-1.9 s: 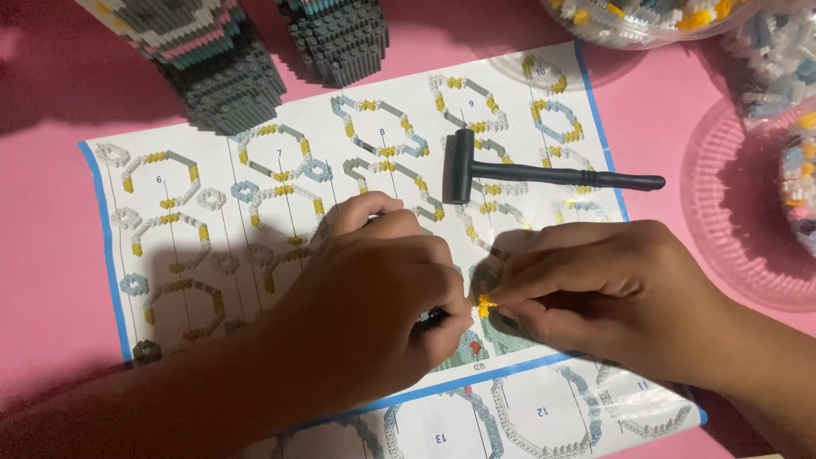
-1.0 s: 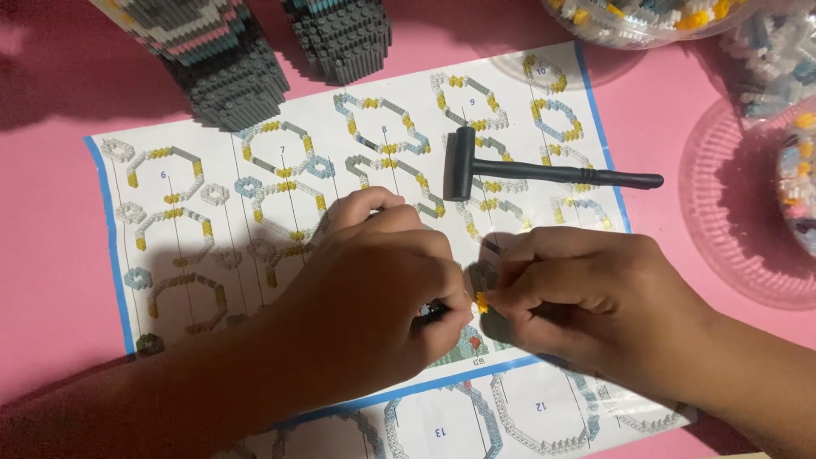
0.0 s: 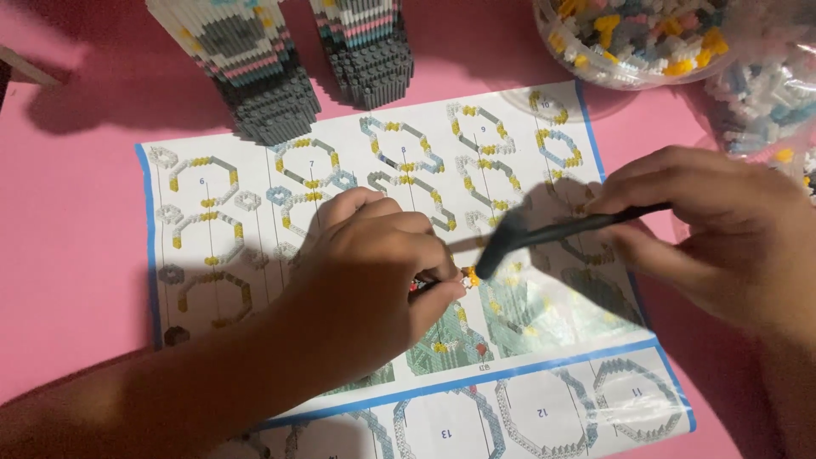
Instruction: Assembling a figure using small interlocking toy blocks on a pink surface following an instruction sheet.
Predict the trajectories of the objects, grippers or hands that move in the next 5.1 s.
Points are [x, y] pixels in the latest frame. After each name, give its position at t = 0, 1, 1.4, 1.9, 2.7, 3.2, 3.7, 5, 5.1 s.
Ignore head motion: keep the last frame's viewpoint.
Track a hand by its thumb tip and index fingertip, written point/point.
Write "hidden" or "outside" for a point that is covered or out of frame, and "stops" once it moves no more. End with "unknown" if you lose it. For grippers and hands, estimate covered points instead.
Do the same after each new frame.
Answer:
small black toy hammer: [561, 231] [542, 191] [539, 190] [545, 186] [536, 186] stops
small black, white and yellow block assembly: [446, 280] [454, 293] [459, 297] [458, 302] [451, 301] [453, 299] [451, 300] [458, 303] [456, 305]
left hand: [456, 289]/[436, 297] [446, 291]/[434, 302] [460, 312]/[463, 293] [463, 311]/[457, 299] [459, 313]/[450, 298] [460, 310]/[452, 298] [460, 311]/[453, 296] [464, 313]/[454, 299] [465, 317]/[458, 301]
right hand: [588, 235]/[588, 210] [577, 202]/[570, 174] [571, 208]/[567, 171] [590, 195]/[586, 166] [672, 9]/[647, 22] outside outside [724, 207]/[719, 195] [620, 211]/[612, 193]

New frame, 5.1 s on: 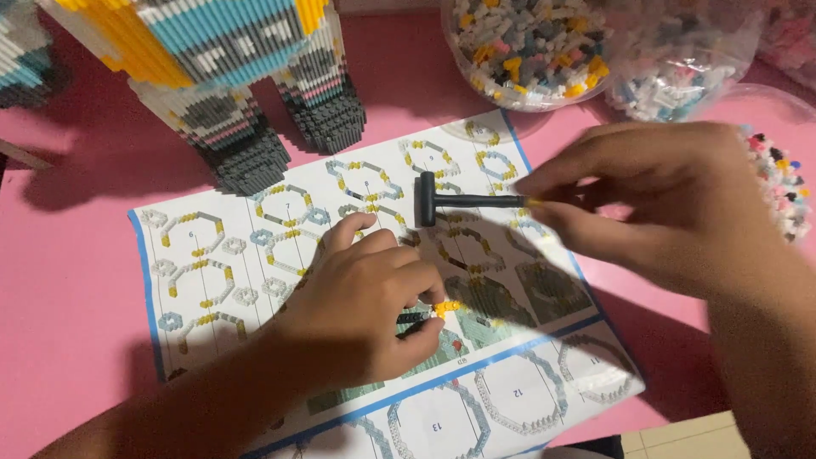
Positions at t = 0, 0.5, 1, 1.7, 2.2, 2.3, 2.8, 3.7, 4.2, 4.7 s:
small black, white and yellow block assembly: [428, 312] [429, 318] [429, 316] [432, 312] [432, 311] [432, 311] [428, 310] [431, 295] stops
tiny yellow block: [530, 203] [474, 271] [468, 278] [455, 309] [455, 311] [456, 311] hidden hidden hidden hidden
left hand: [438, 321]/[430, 308] [433, 324]/[432, 313] [438, 321]/[428, 314] [437, 314]/[428, 312] [437, 316]/[428, 312] [437, 316]/[428, 311] [433, 316]/[429, 311] [424, 291]/[423, 317] [423, 305]/[449, 285] [428, 303]/[448, 280]
right hand: [540, 210]/[531, 198] [483, 275]/[471, 270] [491, 301]/[456, 262] [466, 312]/[455, 308] [468, 318]/[449, 309] [467, 318]/[449, 307] [465, 322]/[440, 299] [497, 222]/[481, 180] [516, 225]/[493, 182] [720, 169]/[730, 172]

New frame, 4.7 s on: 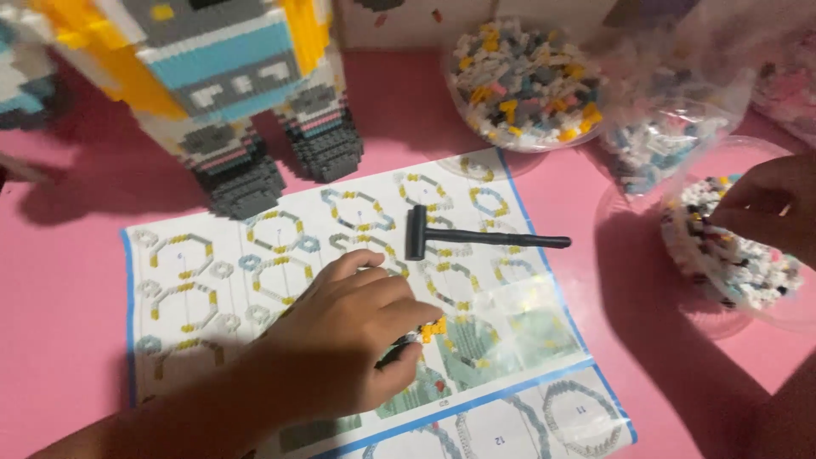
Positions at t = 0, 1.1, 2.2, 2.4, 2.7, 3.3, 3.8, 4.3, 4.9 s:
small black, white and yellow block assembly: [417, 335] [416, 342] [420, 345] [420, 342] [418, 354] [416, 356] stops
tiny white block: hidden hidden hidden hidden hidden [451, 301] [456, 299] [473, 273] [472, 263]
left hand: [414, 343]/[436, 321] [421, 356]/[441, 329] [423, 359]/[439, 327] [423, 356]/[439, 325] [418, 356]/[421, 349] [412, 367]/[418, 355] [416, 374]/[417, 347] [415, 370]/[412, 355] [414, 371]/[412, 356]
right hand: [715, 219]/[725, 222] [590, 108]/[599, 121] [594, 75]/[593, 74] [557, 199]/[540, 196] [453, 324]/[436, 292] [463, 329]/[434, 285] [467, 309]/[451, 293] [483, 273]/[477, 271] [486, 262]/[485, 256]

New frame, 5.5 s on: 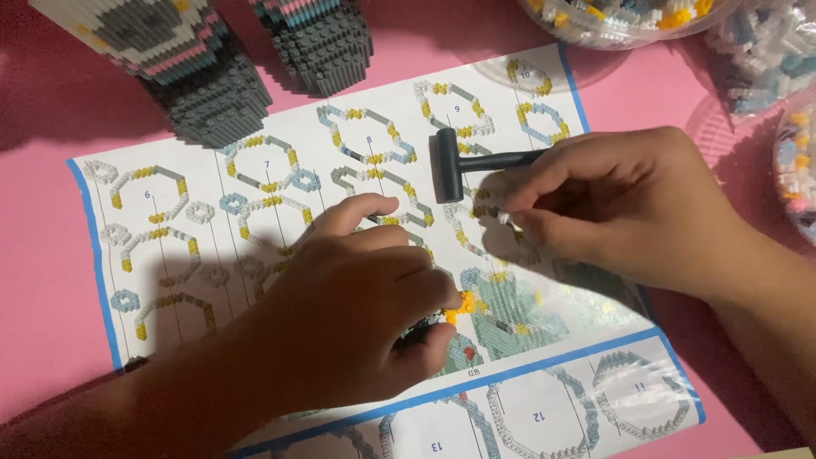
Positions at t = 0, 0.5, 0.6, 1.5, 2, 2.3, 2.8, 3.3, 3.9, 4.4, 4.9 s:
small black toy hammer: [516, 159] [516, 159] [516, 159] [516, 159] [516, 159] [516, 159] [516, 159] [516, 159] [516, 159] [516, 159] [536, 184]
small black, white and yellow block assembly: [440, 316] [436, 314] [438, 315] [440, 316] [441, 317] [439, 316] [439, 315] [440, 316] [437, 313] [439, 314] [418, 282]
tiny white block: [505, 218] [487, 241] [487, 241] [472, 286] [475, 286] [472, 285] [474, 285] hidden hidden hidden hidden
left hand: [434, 323]/[434, 308] [434, 319]/[440, 305] [435, 320]/[441, 305] [438, 321]/[437, 315] [436, 319]/[433, 322] [437, 320]/[430, 326] [437, 321]/[425, 327] [437, 319]/[424, 331] [442, 324]/[416, 329] [438, 323]/[424, 327] [413, 288]/[404, 300]
right hand: [520, 221]/[511, 204] [503, 269]/[477, 223] [504, 262]/[473, 219] [476, 309]/[485, 304] [487, 309]/[474, 276] [485, 312]/[460, 265] [488, 310]/[461, 262] [483, 307]/[466, 277] [488, 304]/[448, 257] [503, 297]/[481, 270] [560, 177]/[555, 155]

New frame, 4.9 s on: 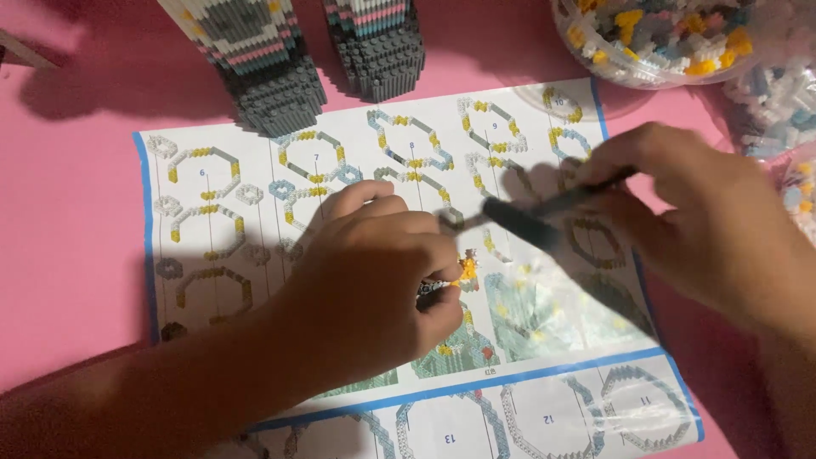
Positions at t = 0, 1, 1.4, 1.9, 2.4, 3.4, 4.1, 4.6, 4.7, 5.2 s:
small black toy hammer: [567, 200] [533, 212] [539, 172] stops
small black, white and yellow block assembly: [447, 280] [447, 283] [458, 300] [457, 295] [454, 293] [455, 299] stops
tiny white block: hidden hidden hidden hidden hidden hidden [496, 255] [487, 278] [490, 277] [503, 270]
left hand: [443, 286]/[433, 296] [438, 284]/[431, 296] [451, 320]/[458, 301] [460, 308]/[484, 280] [463, 312]/[488, 281] [470, 312]/[466, 290] [457, 306]/[436, 306] [460, 306]/[443, 301] [459, 306]/[442, 301] [463, 307]/[436, 306]
right hand: [587, 198]/[586, 176] [567, 202]/[546, 180] [566, 177]/[552, 154] [710, 141]/[714, 129] [807, 87]/[790, 95] [665, 16]/[672, 23] [514, 297]/[489, 239] [524, 302]/[492, 268] [522, 307]/[491, 252] [520, 294]/[489, 249]

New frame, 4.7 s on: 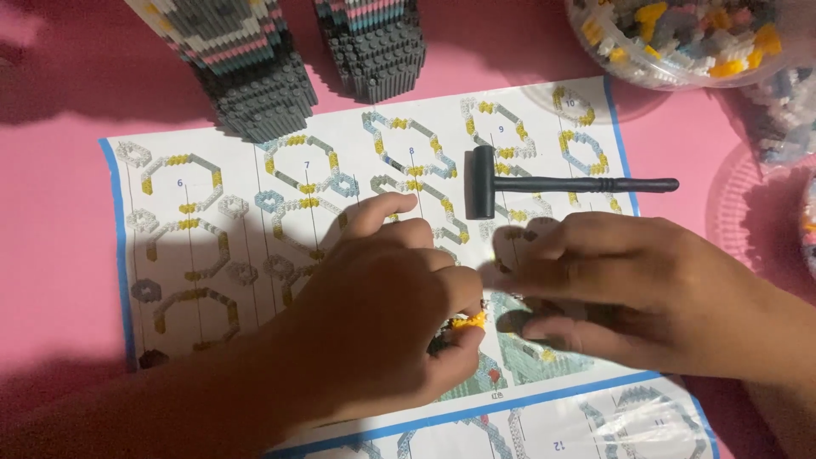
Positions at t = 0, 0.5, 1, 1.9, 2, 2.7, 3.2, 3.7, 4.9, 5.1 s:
small black toy hammer: [551, 184] [551, 184] [551, 184] [551, 184] [551, 184] [551, 184] [551, 184] [557, 224] [536, 179] [521, 185]
small black, white and yellow block assembly: [459, 323] [460, 323] [460, 324] [463, 321] [462, 321] [464, 321] [465, 320] [442, 298] [453, 320] [455, 319]
tiny white block: [496, 299] [511, 291] [508, 296] [501, 301] [500, 302] [499, 301] hidden hidden hidden hidden
left hand: [463, 329]/[445, 324] [467, 331]/[438, 330] [469, 331]/[443, 329] [471, 332]/[451, 325] [471, 333]/[450, 327] [473, 332]/[443, 329] [471, 334]/[471, 303] [449, 299]/[429, 307] [459, 320]/[437, 325] [466, 340]/[465, 303]
right hand: [531, 332]/[498, 274] [528, 317]/[496, 270] [518, 322]/[503, 283] [510, 323]/[509, 298] [511, 323]/[508, 296] [505, 325]/[493, 285] [568, 252]/[565, 219] [584, 208]/[593, 195] [567, 182]/[566, 164] [551, 190]/[549, 163]

